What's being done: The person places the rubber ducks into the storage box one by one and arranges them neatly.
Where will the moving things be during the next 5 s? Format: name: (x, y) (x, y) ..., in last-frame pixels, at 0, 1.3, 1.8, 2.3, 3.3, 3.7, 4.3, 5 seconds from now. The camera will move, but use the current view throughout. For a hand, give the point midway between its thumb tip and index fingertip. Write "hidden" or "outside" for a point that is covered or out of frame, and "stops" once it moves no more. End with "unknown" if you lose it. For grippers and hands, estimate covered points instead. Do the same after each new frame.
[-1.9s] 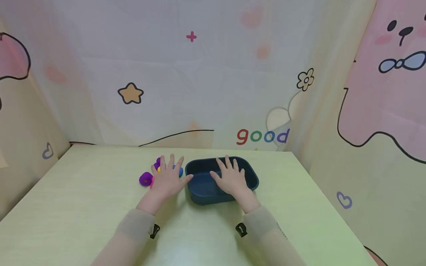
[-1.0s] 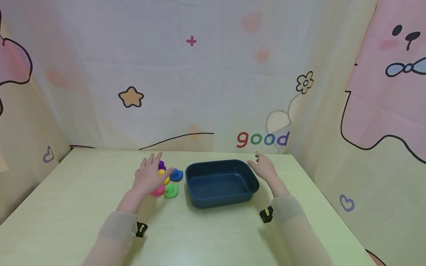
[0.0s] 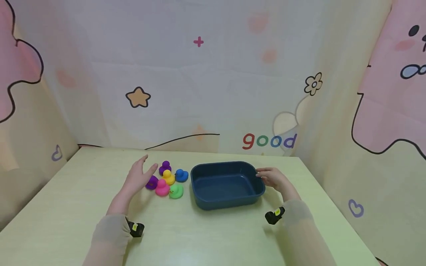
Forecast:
purple rubber duck: (152, 183) (152, 183) (152, 183) (152, 181) (148, 173) (154, 169) (184, 164) (229, 168)
left hand: (158, 158) (155, 168) (159, 175) (162, 178) (158, 169) (163, 167) (190, 161) (233, 165)
right hand: (255, 169) (256, 176) (258, 178) stops

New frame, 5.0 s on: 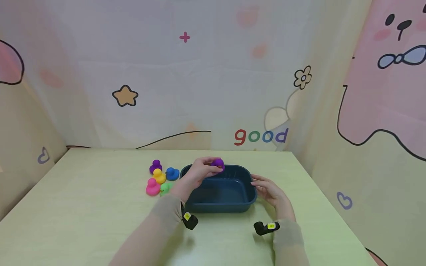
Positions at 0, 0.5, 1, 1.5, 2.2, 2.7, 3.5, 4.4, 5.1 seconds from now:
purple rubber duck: (218, 164) (233, 169) (237, 175) (237, 182) (236, 185) stops
left hand: (223, 162) (238, 166) (241, 173) (241, 180) (236, 182) (219, 169) (182, 158) (161, 171) (162, 179)

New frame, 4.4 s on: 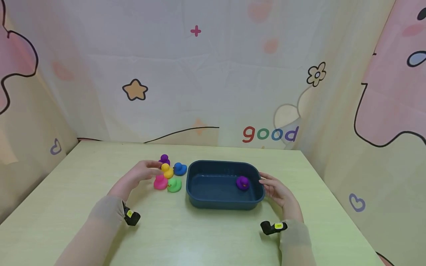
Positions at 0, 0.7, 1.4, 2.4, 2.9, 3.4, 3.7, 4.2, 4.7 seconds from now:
pink rubber duck: (160, 183) (160, 183) (160, 181) (152, 174) stops
left hand: (169, 166) (169, 174) (167, 174) (159, 169) (158, 172) (157, 167) (157, 165) (159, 171) (158, 173)

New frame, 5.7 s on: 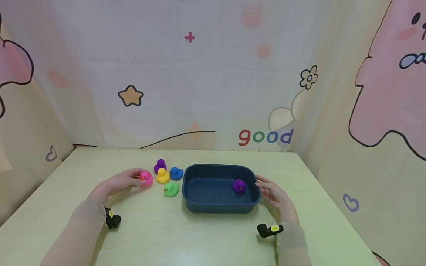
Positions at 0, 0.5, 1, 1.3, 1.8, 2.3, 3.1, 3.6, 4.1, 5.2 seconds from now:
pink rubber duck: (146, 179) (140, 172) (144, 165) (153, 163) (181, 161) (206, 165) (224, 177) (225, 183) stops
left hand: (155, 175) (150, 167) (153, 161) (162, 160) (187, 158) (210, 162) (229, 175) (230, 180) (229, 183) (200, 164)

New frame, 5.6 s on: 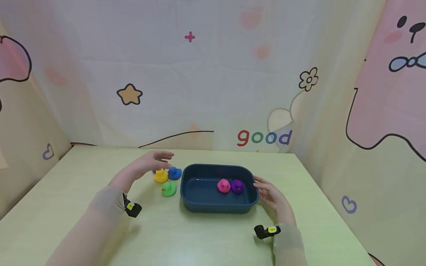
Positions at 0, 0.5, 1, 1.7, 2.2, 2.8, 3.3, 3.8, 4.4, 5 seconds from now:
yellow rubber duck: (161, 176) (161, 176) (161, 176) (162, 176) (155, 174) (147, 174) stops
left hand: (178, 159) (162, 160) (166, 166) (168, 170) (163, 168) (154, 169) (153, 173) (154, 172) (152, 166) (153, 173)

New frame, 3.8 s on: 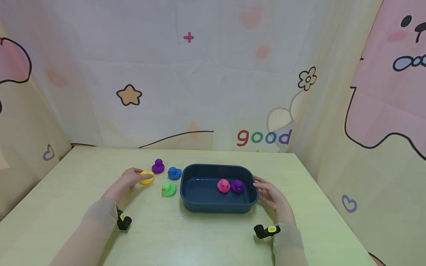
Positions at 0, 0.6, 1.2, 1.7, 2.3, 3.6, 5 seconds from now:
yellow rubber duck: (147, 177) (147, 177) (147, 177) (147, 177) (147, 178) (150, 165) (205, 167)
left hand: (154, 172) (152, 166) (153, 173) (154, 174) (155, 174) (158, 162) (209, 164)

